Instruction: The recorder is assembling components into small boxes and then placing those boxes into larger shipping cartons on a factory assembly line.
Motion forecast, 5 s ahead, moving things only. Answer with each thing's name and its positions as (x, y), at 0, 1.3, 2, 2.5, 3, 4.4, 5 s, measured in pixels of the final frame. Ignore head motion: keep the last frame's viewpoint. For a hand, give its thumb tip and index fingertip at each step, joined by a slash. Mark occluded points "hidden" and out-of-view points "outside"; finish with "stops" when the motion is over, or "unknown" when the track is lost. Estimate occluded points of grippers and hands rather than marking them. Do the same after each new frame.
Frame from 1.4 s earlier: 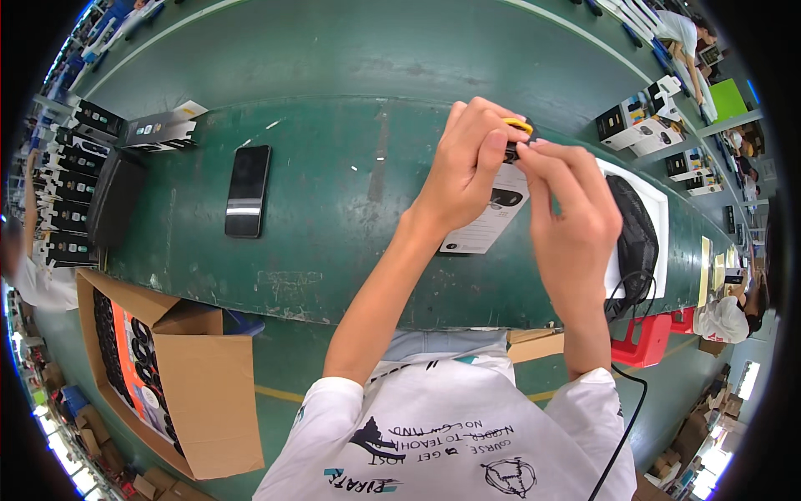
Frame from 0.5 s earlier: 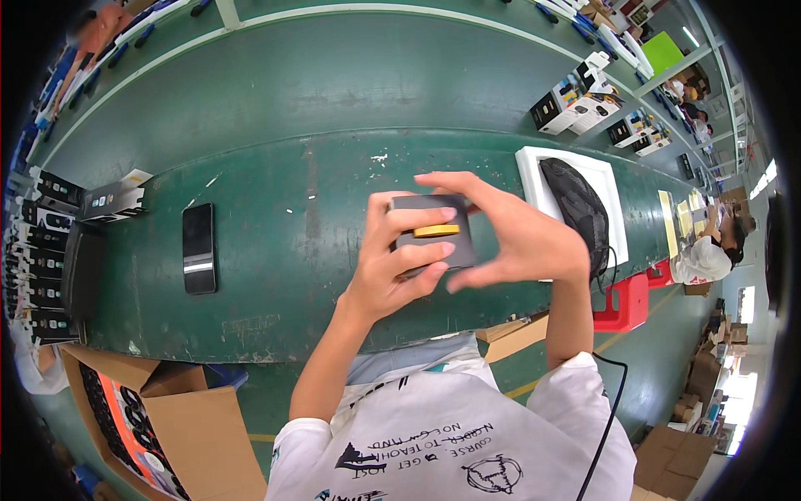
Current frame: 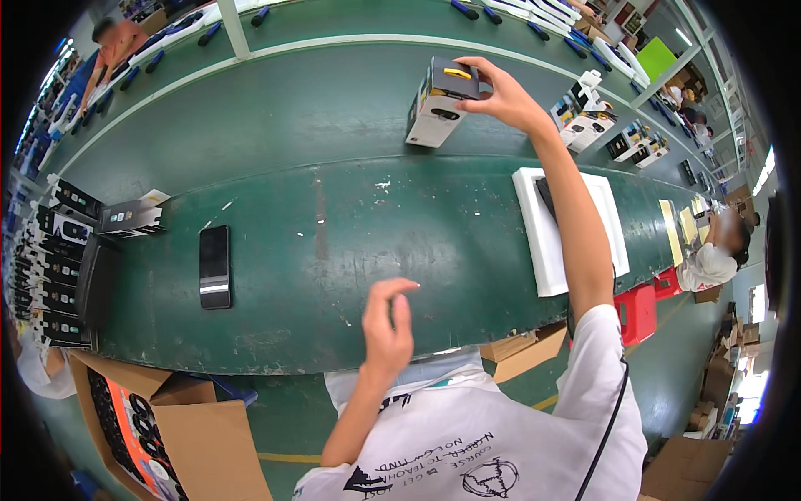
black and white product box with yellow handle: (441, 103) (351, 149) stops
black and white product box with yellow handle: (574, 110) (563, 120) (391, 281) (417, 268) (434, 226) (436, 236) (432, 230)
left hand: (403, 298)/(409, 288) (438, 310)/(446, 316) (462, 287)/(384, 234) (439, 318)/(386, 238) (375, 294)/(356, 268) (415, 285)/(395, 230) (453, 258)/(411, 196)
right hand: (460, 106)/(456, 65) (603, 95)/(615, 101) (458, 275)/(483, 262) (437, 259)/(433, 236) (433, 246)/(436, 228) (441, 275)/(470, 209) (463, 241)/(461, 219)

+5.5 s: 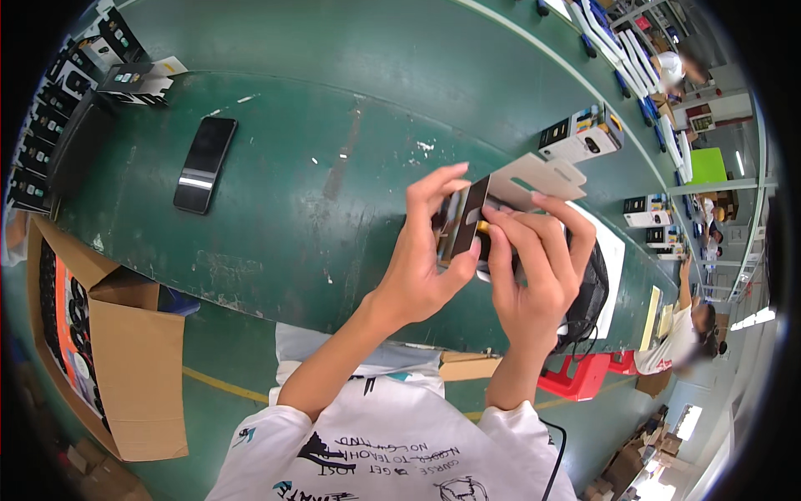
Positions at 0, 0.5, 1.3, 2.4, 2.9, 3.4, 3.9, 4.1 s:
black and white product box with yellow handle: (473, 225) (495, 236) (504, 247) (588, 248) (578, 229) (525, 198) (499, 188) (501, 188)
left hand: (477, 247)/(463, 175) (480, 265)/(490, 215) (452, 238)/(462, 212) (448, 243)/(468, 231) (459, 207)/(470, 189) (469, 156)/(474, 138) (462, 141)/(467, 122) (464, 141)/(468, 123)
right hand: (496, 232)/(499, 219) (564, 263)/(565, 235) (498, 239)/(496, 239) (479, 252)/(487, 240) (484, 219)/(491, 204) (489, 178)/(495, 157) (483, 159)/(489, 152) (485, 156)/(492, 150)

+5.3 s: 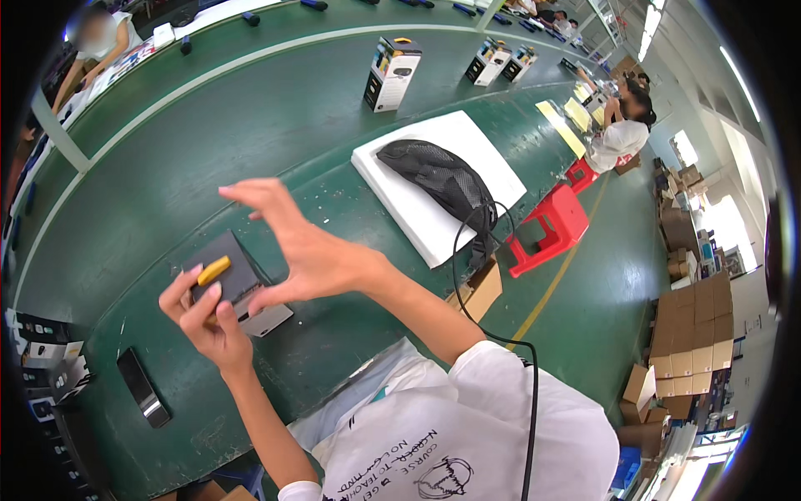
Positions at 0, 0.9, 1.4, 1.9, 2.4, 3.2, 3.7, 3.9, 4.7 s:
black and white product box with yellow handle: (235, 286) (264, 112) (254, 117) stops
left hand: (225, 307)/(212, 290) (231, 392)/(229, 386) (231, 391)/(230, 382) (234, 304)/(235, 299) (433, 354)/(447, 320) (430, 350)/(442, 313) (433, 347)/(422, 319) (420, 338)/(426, 322) (419, 338)/(422, 322)
right hand: (254, 305)/(222, 229) (279, 108)/(286, 76) (248, 167)/(247, 170) (225, 212)/(236, 222) (214, 222)/(227, 230) stops

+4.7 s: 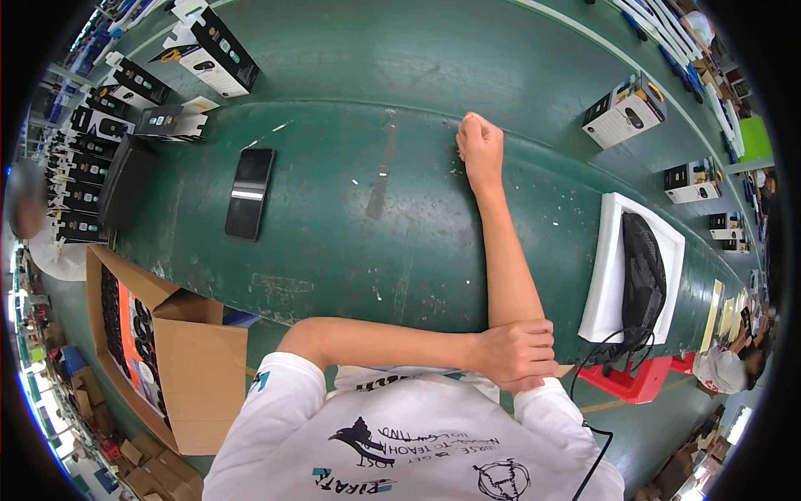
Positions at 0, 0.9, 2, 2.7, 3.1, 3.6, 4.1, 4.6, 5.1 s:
left hand: (541, 383)/(549, 371) (530, 364)/(532, 357) (532, 368)/(532, 353) (525, 394)/(547, 373) (527, 388)/(549, 364) (526, 385)/(538, 361) stops
right hand: (468, 119)/(472, 141) (460, 119)/(468, 137) (462, 116)/(467, 138) (555, 133)/(545, 148) (547, 132)/(538, 146) (541, 128)/(534, 143) stops

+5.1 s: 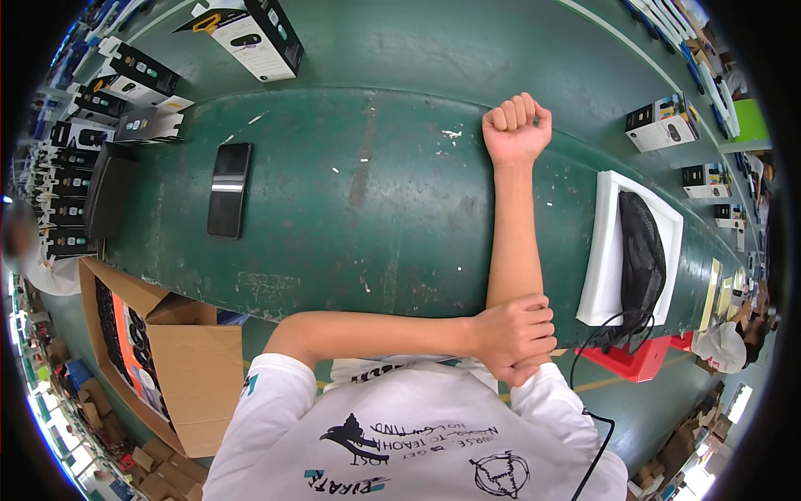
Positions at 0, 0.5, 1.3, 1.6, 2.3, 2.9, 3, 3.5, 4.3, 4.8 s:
right hand: (537, 105)/(528, 121) (536, 103)/(528, 120) (535, 106)/(527, 121) (537, 105)/(528, 121) (538, 105)/(528, 120) (525, 93)/(517, 112) (512, 91)/(511, 110) (462, 82)/(466, 64) (430, 93)/(504, 45) (433, 90)/(483, 44)

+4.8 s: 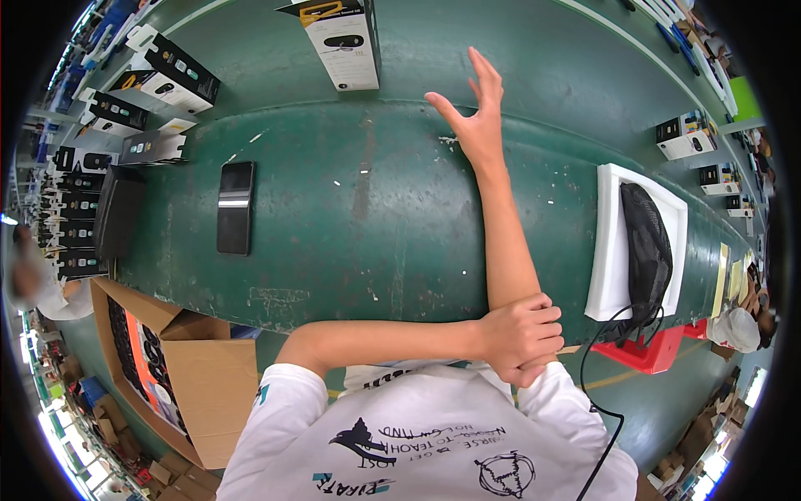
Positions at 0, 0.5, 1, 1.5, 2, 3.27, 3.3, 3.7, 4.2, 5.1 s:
right hand: (427, 100)/(472, 50) (429, 101)/(460, 59) (431, 98)/(451, 65) (433, 96)/(448, 69) (434, 95)/(448, 69) (439, 93)/(462, 66) (439, 92)/(463, 64) (439, 91)/(465, 64) (437, 92)/(474, 66) (446, 90)/(495, 71)

